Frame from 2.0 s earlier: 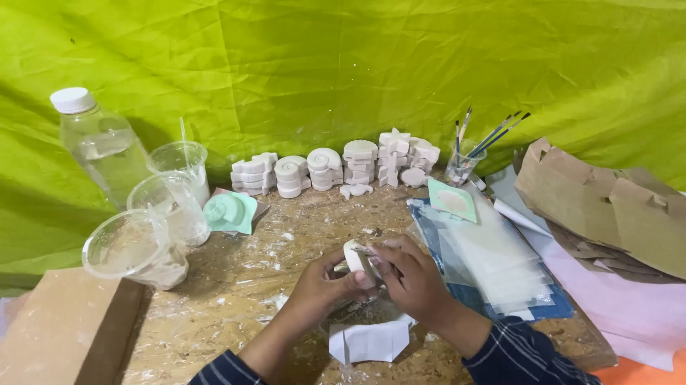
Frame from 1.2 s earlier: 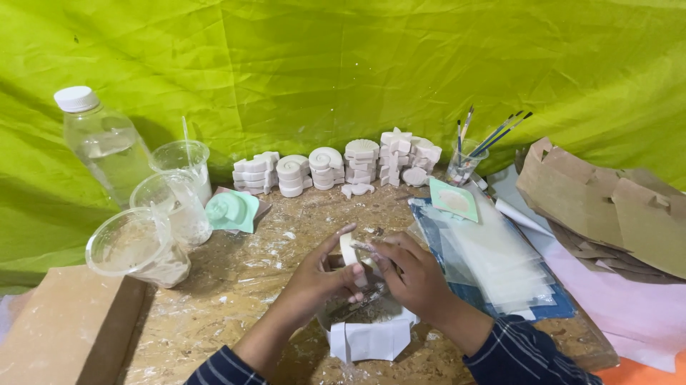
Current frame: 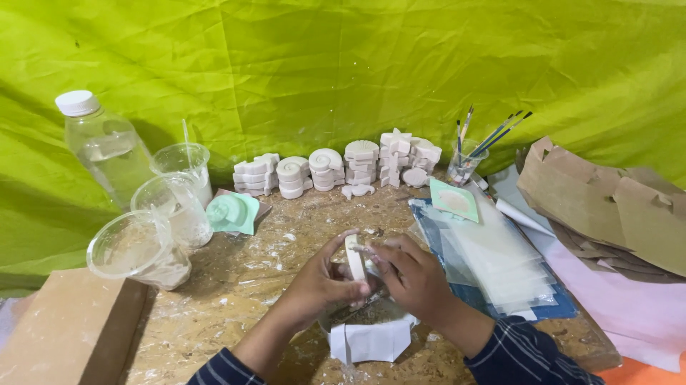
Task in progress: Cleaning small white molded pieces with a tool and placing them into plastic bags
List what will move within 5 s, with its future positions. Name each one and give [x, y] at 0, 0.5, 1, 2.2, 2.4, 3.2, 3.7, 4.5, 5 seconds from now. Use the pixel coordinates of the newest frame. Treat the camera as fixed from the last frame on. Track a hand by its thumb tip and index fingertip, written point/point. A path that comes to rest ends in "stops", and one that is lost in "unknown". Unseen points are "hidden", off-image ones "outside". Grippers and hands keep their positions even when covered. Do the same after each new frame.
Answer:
small plaster-coated scraping blade: [370, 251] [365, 257] [367, 253] [368, 245] [368, 246] [369, 262] [376, 247] [374, 238] [370, 258]
left hand: [366, 291]/[351, 233] [359, 278]/[350, 240] [366, 276]/[363, 257] [354, 264]/[342, 238] [353, 262]/[353, 236] [355, 276]/[361, 230] [360, 286]/[356, 227] [367, 286]/[360, 237] [374, 290]/[351, 222]
right hand: [379, 260]/[372, 247] [376, 268]/[365, 253] [376, 263]/[369, 248] [377, 257]/[370, 241] [375, 261]/[371, 245] [376, 273]/[369, 256] [382, 259]/[373, 241] [384, 250]/[378, 232] [377, 265]/[370, 245]

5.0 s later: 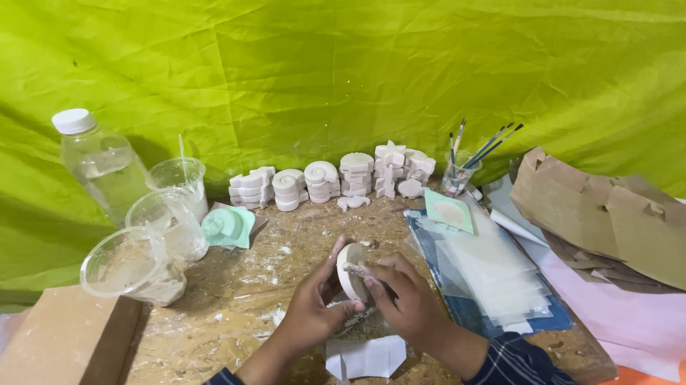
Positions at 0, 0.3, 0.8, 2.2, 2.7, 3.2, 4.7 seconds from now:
white spiral shell plaster piece: [354, 273] [357, 277] [360, 274] [339, 259] [330, 253] [336, 258] [341, 265]
small plaster-coated scraping blade: [364, 273] [370, 264] [368, 274] [379, 236] [368, 257] [370, 257] [363, 267]
left hand: [367, 306]/[344, 238] [372, 308]/[349, 241] [372, 306]/[348, 240] [329, 278]/[326, 233] [320, 274]/[314, 240] [350, 286]/[321, 243] [340, 267]/[335, 237]
right hand: [372, 280]/[364, 260] [375, 275]/[368, 257] [376, 288]/[367, 267] [386, 245]/[381, 230] [374, 266]/[367, 250] [374, 267]/[367, 248] [374, 278]/[365, 260]

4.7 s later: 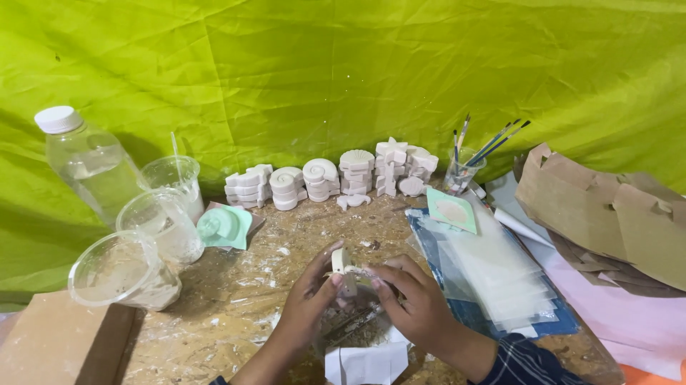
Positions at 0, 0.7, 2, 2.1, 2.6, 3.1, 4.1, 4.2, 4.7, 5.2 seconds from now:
white spiral shell plaster piece: [342, 272] [344, 277] [350, 283] [352, 287] [351, 285] [354, 277] [361, 266] [360, 261] [353, 290] [335, 288]
small plaster-coated scraping blade: [364, 274] [356, 288] [365, 274] [366, 265] [365, 272] [367, 253] [403, 256] [405, 251] [386, 273] [365, 275]
left hand: [341, 274]/[336, 241] [359, 300]/[345, 248] [356, 313]/[350, 252] [355, 318]/[351, 254] [355, 317]/[352, 252] [360, 302]/[350, 256] [367, 305]/[342, 241] [362, 290]/[335, 239] [345, 276]/[353, 250] [328, 268]/[334, 263]
right hand: [376, 286]/[367, 266] [380, 291]/[360, 283] [378, 281]/[367, 268] [384, 275]/[370, 259] [380, 281]/[369, 265] [382, 267]/[371, 249] [378, 268]/[372, 272] [380, 265]/[375, 270] [365, 292]/[367, 273] [377, 284]/[372, 273]

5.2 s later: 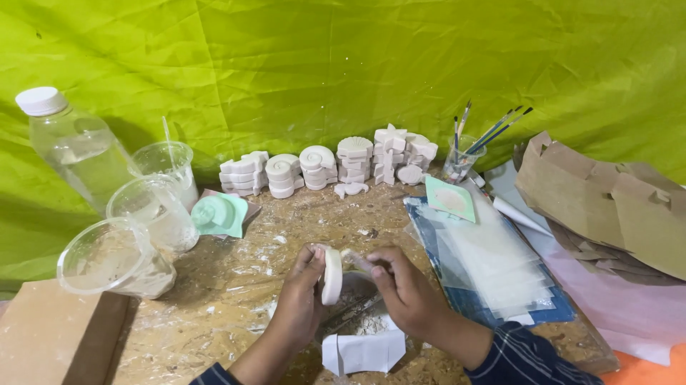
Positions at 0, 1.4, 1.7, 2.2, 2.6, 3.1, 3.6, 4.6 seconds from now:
white spiral shell plaster piece: [331, 276] [352, 276] [333, 268] [327, 277] [327, 277] [326, 277] [324, 284] [334, 297]
small plaster-coated scraping blade: [362, 263] [375, 250] [373, 299] [347, 284] [344, 280] [336, 291] [338, 291] [343, 277]
left hand: [324, 256]/[331, 251] [355, 278]/[337, 255] [327, 256]/[320, 242] [317, 261]/[321, 253] [316, 259]/[318, 256] [316, 264]/[319, 256] [320, 258]/[323, 257] [332, 275]/[333, 262]
right hand: [374, 272]/[369, 261] [364, 272]/[363, 245] [361, 304]/[350, 292] [358, 294]/[355, 278] [360, 294]/[356, 279] [355, 304]/[349, 288] [353, 304]/[350, 291] [364, 293]/[358, 278]

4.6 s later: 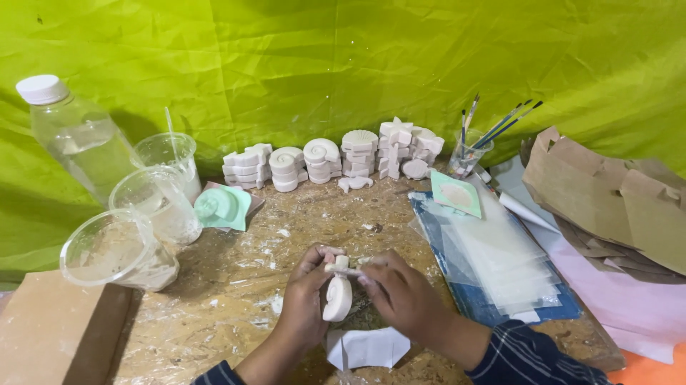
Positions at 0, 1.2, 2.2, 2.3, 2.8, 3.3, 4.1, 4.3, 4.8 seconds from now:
white spiral shell plaster piece: [338, 292] [333, 286] [352, 266] [353, 264] [345, 263] [345, 252] [339, 264] stops
small plaster-coated scraping blade: [347, 272] [388, 268] [401, 247] [406, 242] [393, 260] [394, 236] [368, 259] [371, 256] [376, 241]
left hand: [335, 269]/[337, 257] [322, 256]/[315, 247] [353, 266]/[345, 252] [351, 269]/[345, 253] [351, 269]/[328, 242] [344, 260]/[340, 248] [329, 253]/[326, 247] [335, 256]/[332, 247] [343, 259]/[339, 238]
right hand: [367, 288]/[362, 272] [370, 271]/[361, 271] [372, 260]/[368, 250] [387, 244]/[375, 246] [368, 265]/[363, 242] [392, 246]/[381, 228] [379, 269]/[375, 255] [380, 264]/[378, 250] [381, 254]/[378, 239]

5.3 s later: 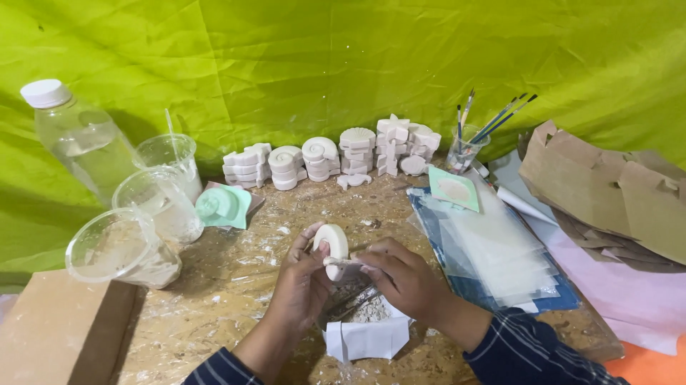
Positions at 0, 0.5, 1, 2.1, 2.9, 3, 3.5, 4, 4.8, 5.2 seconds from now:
white spiral shell plaster piece: [332, 250] [333, 263] [332, 251] [336, 278] [336, 280] [336, 280] [334, 276] [334, 274] [334, 256] [327, 249]
small plaster-coated scraping blade: [345, 262] [352, 253] [333, 280] [358, 271] [343, 285] [343, 287] [338, 295] [348, 282] [376, 216] [377, 210]
left hand: [329, 249]/[322, 224] [333, 256]/[336, 230] [329, 251]/[327, 224] [332, 252]/[337, 254] [336, 253]/[336, 257] [335, 252]/[337, 256] [332, 248]/[329, 254] [328, 245]/[329, 250] [332, 254]/[322, 225] [320, 241]/[307, 230]
right hand: [369, 271]/[357, 257] [370, 264]/[363, 248] [358, 286]/[349, 273] [370, 285]/[371, 276] [367, 303]/[368, 289] [369, 300]/[368, 286] [362, 307]/[362, 294] [362, 299]/[363, 285] [384, 230]/[382, 225] [386, 224]/[382, 213]

